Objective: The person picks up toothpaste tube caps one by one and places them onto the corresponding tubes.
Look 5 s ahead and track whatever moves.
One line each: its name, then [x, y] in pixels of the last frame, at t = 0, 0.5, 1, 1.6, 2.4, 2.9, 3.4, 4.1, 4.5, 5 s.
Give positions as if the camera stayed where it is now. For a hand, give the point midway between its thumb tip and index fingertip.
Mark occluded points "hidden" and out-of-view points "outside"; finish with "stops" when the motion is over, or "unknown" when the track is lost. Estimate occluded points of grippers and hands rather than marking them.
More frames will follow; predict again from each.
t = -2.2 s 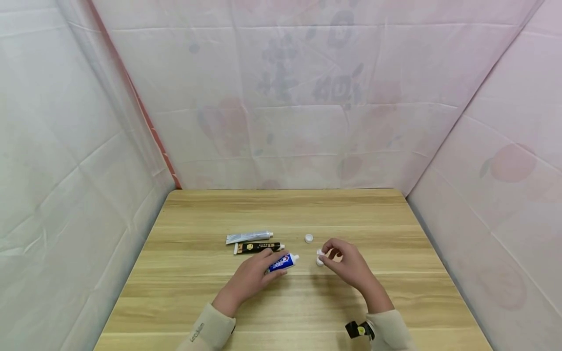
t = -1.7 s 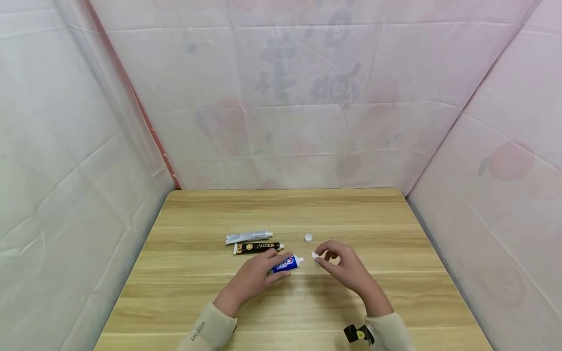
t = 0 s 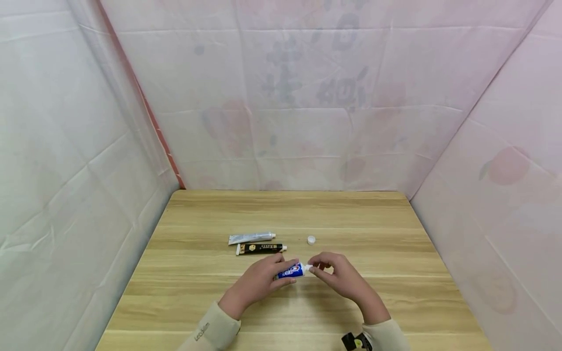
right hand: [313, 271] [313, 273] [318, 269] [317, 276] [314, 275] [322, 269] [320, 281] [317, 277] [319, 274] [319, 279]

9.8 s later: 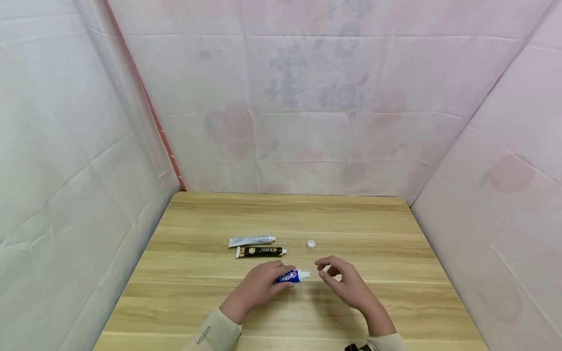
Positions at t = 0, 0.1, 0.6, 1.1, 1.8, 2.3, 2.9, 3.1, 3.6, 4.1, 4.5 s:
blue and green toothpaste tube: [280, 279] [278, 277] [273, 275] stops
small white cap: [306, 275] [304, 275] [296, 272] [295, 273] stops
left hand: [300, 280] [298, 279] [291, 276] [289, 276] [288, 276] [280, 261] [275, 254] [276, 253] [279, 255] stops
right hand: [322, 273] [324, 271] [330, 268] [334, 269] [331, 270] [333, 273] [332, 272] [332, 273] [330, 273] stops

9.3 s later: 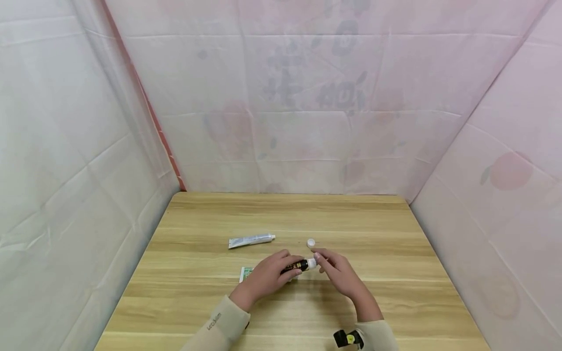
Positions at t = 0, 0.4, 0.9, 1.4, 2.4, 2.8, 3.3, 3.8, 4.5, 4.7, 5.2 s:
right hand: [318, 255] [322, 265] [316, 265] [324, 261] [321, 264] [317, 268] [320, 262] [316, 269] stops

